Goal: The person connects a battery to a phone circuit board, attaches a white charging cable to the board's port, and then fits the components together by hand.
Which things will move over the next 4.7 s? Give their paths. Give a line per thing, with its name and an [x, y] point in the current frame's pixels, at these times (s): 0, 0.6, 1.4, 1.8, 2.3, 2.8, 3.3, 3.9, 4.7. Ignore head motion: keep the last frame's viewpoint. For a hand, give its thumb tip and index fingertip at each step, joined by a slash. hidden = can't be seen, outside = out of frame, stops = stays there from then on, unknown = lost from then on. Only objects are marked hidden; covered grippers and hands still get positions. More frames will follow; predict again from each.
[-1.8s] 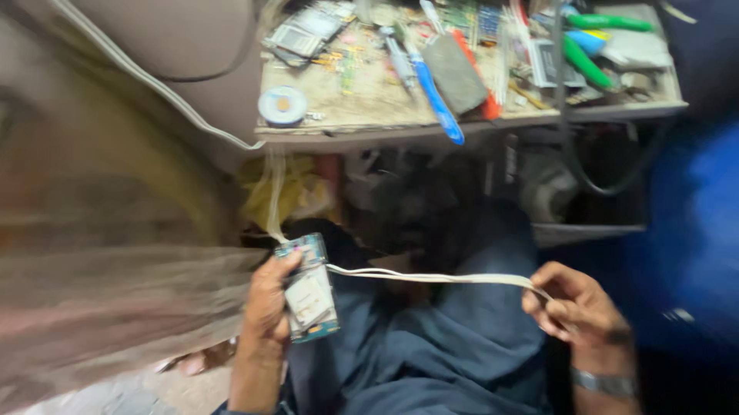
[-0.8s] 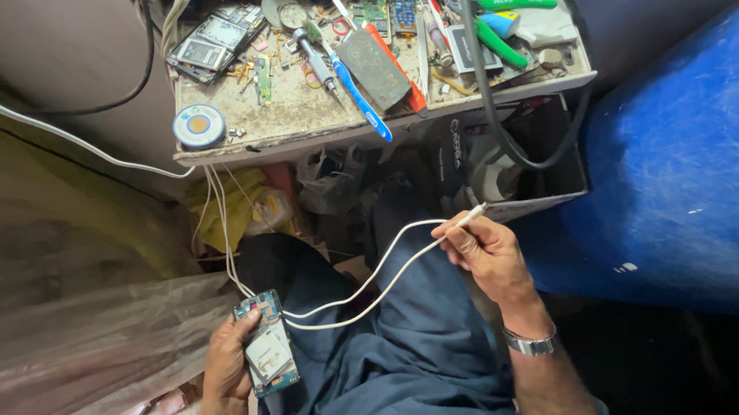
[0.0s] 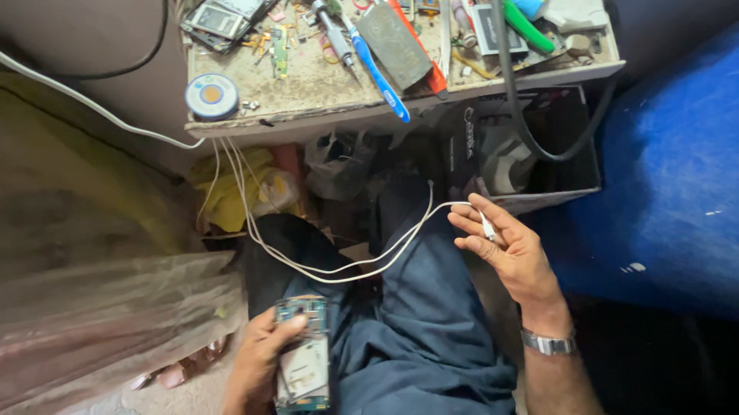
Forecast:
opened phone with circuit board and battery: [303, 354] [361, 359] [367, 367] [369, 368] [368, 368] [365, 367] [347, 299] [346, 301] [339, 299]
white charging cable: [335, 281] [305, 284] [328, 286] [330, 284] [329, 284] [327, 285] [337, 203] [304, 214] [301, 211]
left hand: [300, 321]/[310, 311] [377, 336]/[386, 323] [385, 350]/[390, 336] [388, 351]/[391, 345] [389, 351]/[389, 346] [385, 342]/[386, 336] [336, 275]/[339, 266] [334, 297]/[332, 282] [328, 294]/[332, 285]
right hand: [471, 239]/[470, 200] [410, 296]/[403, 280] [395, 318]/[397, 312] [395, 324]/[399, 313] [391, 326]/[398, 315] [382, 320]/[381, 302] [352, 355]/[363, 298] [359, 329]/[377, 292] [357, 337]/[368, 290]

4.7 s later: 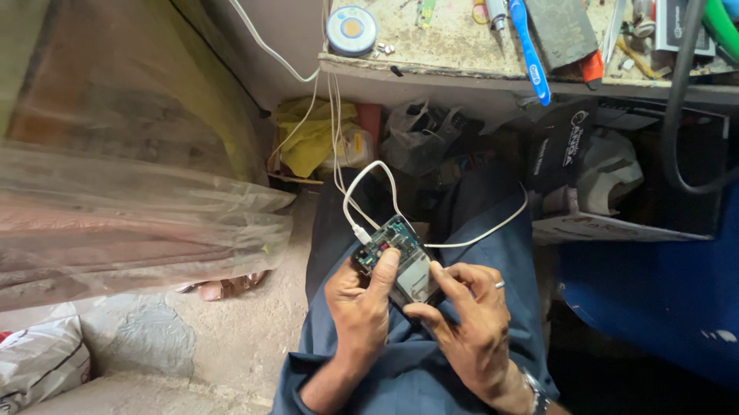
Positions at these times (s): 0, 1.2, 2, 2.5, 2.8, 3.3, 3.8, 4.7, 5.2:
opened phone with circuit board and battery: [401, 265] [402, 278] [421, 300] [425, 299] [425, 298] [417, 295] [408, 281] stops
white charging cable: [387, 168] [393, 168] [440, 207] [449, 204] [450, 203] [443, 194] [423, 174] [417, 173] [417, 171]
left hand: [391, 256]/[395, 250] [395, 266]/[402, 260] [429, 298]/[424, 284] [435, 301]/[428, 281] [434, 302]/[429, 283] [425, 290]/[423, 275] [408, 262]/[410, 263] [403, 260]/[409, 258] [404, 260]/[409, 256]
right hand: [407, 307]/[435, 264] [431, 311]/[433, 272] [442, 326]/[450, 301] [444, 324]/[452, 303] [442, 325]/[453, 302] [437, 323]/[447, 296] [424, 324]/[437, 284] stops

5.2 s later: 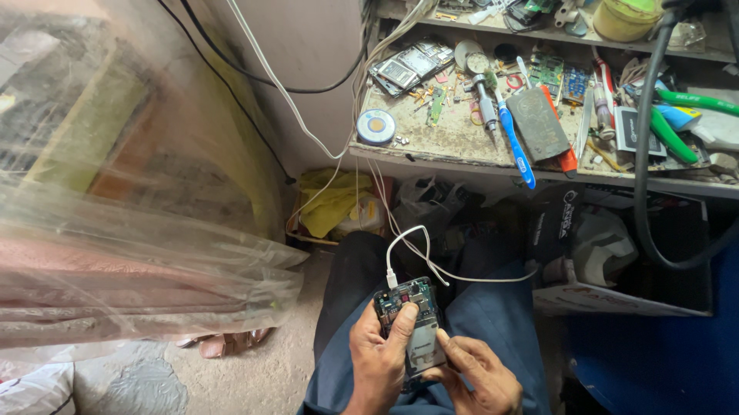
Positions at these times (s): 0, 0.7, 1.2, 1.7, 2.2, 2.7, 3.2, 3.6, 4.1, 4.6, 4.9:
opened phone with circuit board and battery: [412, 330] [414, 326] [416, 322] [414, 324] [414, 324] [411, 332] [417, 335] [412, 354] [424, 375] [429, 388] [430, 389]
white charging cable: [423, 228] [426, 226] [425, 219] [424, 221] [424, 222] [421, 229] [426, 234] [425, 250] [445, 263] [453, 271] [455, 278]
left hand: [411, 309]/[416, 306] [417, 307]/[418, 306] [415, 305]/[416, 300] [413, 304]/[416, 296] [414, 305]/[414, 299] [412, 307]/[416, 301] [416, 310]/[419, 307] [414, 325]/[417, 320] [430, 349]/[432, 340] [435, 363]/[431, 360] [438, 370]/[432, 362]
right hand: [429, 370]/[438, 333] [428, 372]/[440, 331] [432, 367]/[447, 326] [429, 366]/[443, 325] [430, 364]/[443, 325] [428, 375]/[441, 332] [429, 381]/[442, 328] [425, 399]/[438, 342] [460, 318]/[453, 304] [427, 321]/[430, 332] [429, 329]/[434, 340]

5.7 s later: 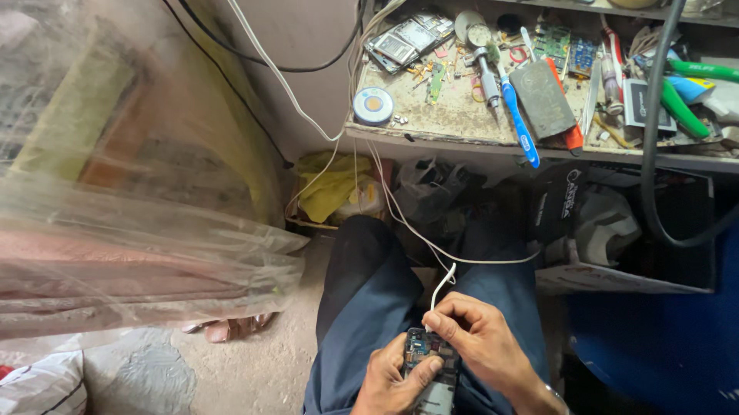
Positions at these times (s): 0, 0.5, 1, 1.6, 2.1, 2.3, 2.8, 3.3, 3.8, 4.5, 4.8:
opened phone with circuit board and battery: [430, 375] [429, 376] [430, 376] [432, 374] [442, 380] [440, 379] [440, 380] [440, 379] [441, 381] [443, 381] [442, 369]
white charging cable: [453, 269] [454, 271] [452, 273] [458, 270] [471, 241] [473, 257] [472, 261] [472, 262] [472, 262] [470, 268] [466, 270]
left hand: [437, 363]/[433, 350] [437, 364]/[432, 351] [438, 364]/[432, 349] [441, 364]/[435, 352] [448, 367]/[442, 359] [448, 361]/[442, 353] [449, 361]/[441, 354] [450, 362]/[443, 353] [449, 365]/[440, 354] stops
right hand: [429, 319]/[431, 330] [425, 322]/[430, 333] [424, 322]/[431, 334] [429, 320]/[436, 331] [462, 295]/[457, 297] [447, 307]/[449, 309] [443, 312]/[445, 314] [443, 314]/[446, 316] [443, 317]/[446, 321] [442, 324]/[448, 330] [442, 323]/[441, 328]

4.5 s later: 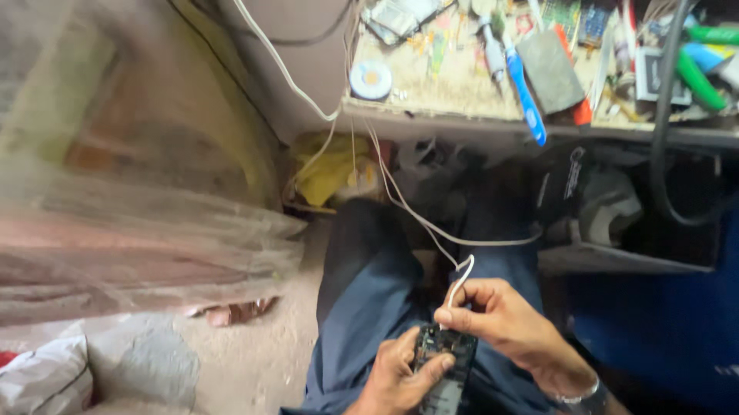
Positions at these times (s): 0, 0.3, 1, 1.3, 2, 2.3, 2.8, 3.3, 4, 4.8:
opened phone with circuit board and battery: [442, 371] [441, 360] [413, 330] [403, 312] [401, 312] [403, 311] [403, 311] [407, 316] stops
white charging cable: [470, 258] [466, 261] [417, 215] [400, 198] [395, 195] [398, 195] [399, 194] [403, 199] stops
left hand: [449, 360]/[441, 349] [446, 360]/[443, 339] [413, 306]/[411, 299] [403, 290]/[403, 282] [403, 290]/[401, 282] [404, 291]/[399, 282] [406, 292]/[403, 283] [408, 296]/[405, 287] [413, 299]/[408, 291] [412, 299]/[408, 293]
right hand: [442, 315]/[447, 320] [441, 314]/[440, 319] [432, 352]/[443, 303] [421, 354]/[440, 299] [426, 350]/[435, 314] [428, 344]/[439, 313] [430, 342]/[436, 314] [438, 349]/[441, 322] [433, 353]/[440, 325] [433, 353]/[440, 323]

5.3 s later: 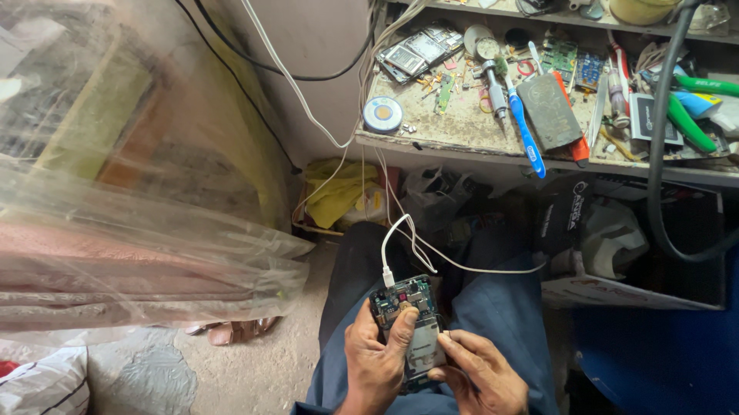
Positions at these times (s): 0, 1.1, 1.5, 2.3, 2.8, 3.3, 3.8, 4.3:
opened phone with circuit board and battery: [410, 330] [407, 331] [405, 334] [422, 354] [450, 371] [444, 370] [441, 369] [439, 377]
white charging cable: [408, 217] [405, 217] [403, 220] [444, 298] [467, 307] stops
left hand: [414, 311]/[410, 305] [410, 312]/[408, 306] [406, 313]/[403, 306] [441, 374]/[439, 347] [441, 384]/[452, 363] [453, 388]/[447, 363] [452, 387]/[442, 365] [444, 387]/[433, 370]
right hand: [436, 365]/[441, 336] [434, 368]/[440, 336] [426, 376]/[439, 335] [483, 377]/[476, 334] [478, 389]/[476, 363] [468, 362]/[467, 348] [461, 358]/[460, 349] [448, 352]/[451, 350]

